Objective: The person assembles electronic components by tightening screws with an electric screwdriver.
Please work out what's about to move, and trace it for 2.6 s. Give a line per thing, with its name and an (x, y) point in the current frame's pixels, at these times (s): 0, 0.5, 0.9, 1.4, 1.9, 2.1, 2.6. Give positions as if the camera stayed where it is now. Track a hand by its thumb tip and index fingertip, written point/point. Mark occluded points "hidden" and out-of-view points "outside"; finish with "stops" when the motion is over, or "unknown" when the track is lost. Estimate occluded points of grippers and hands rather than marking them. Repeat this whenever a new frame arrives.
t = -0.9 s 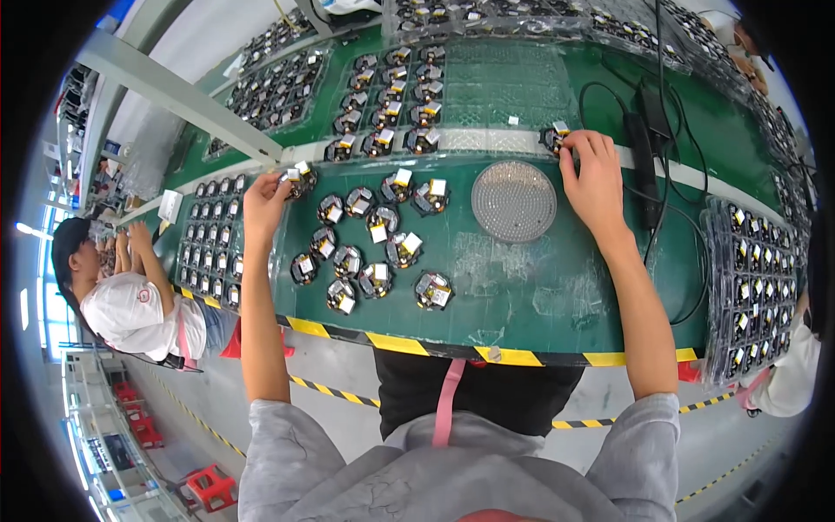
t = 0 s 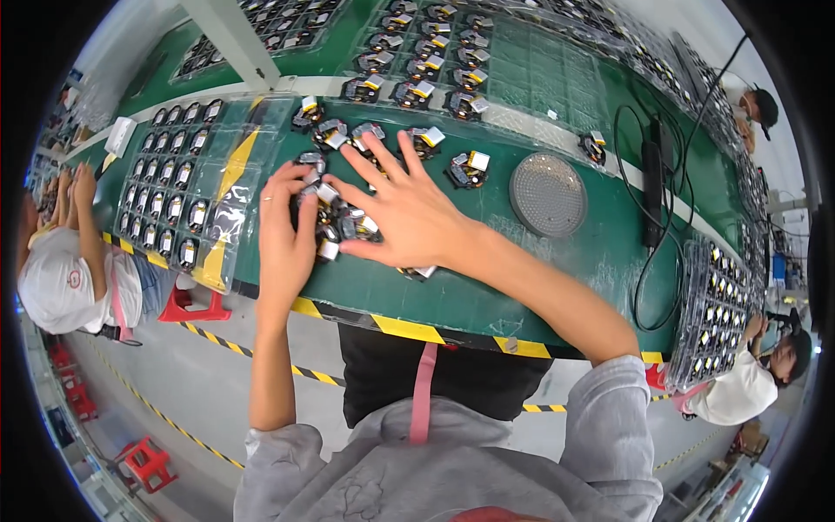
black electric screwdriver: (652, 185) (652, 185) (653, 163) (718, 200) (759, 262) (736, 324) (655, 427)
round black electronic component with white tab: (313, 196) (402, 300) (541, 301) (550, 295) (558, 295) (562, 296) (581, 311)
left hand: (310, 197)/(308, 188) (390, 286)/(388, 271) (538, 297)/(554, 283) (524, 304)/(560, 272) (536, 297)/(563, 268) (542, 295)/(567, 267) (586, 301)/(624, 276)
right hand: (346, 249)/(333, 181) (542, 169)/(555, 140) (637, 182)/(654, 176) (703, 194)/(723, 181) (737, 245)/(785, 258) (731, 314)/(737, 309) (654, 403)/(690, 400)

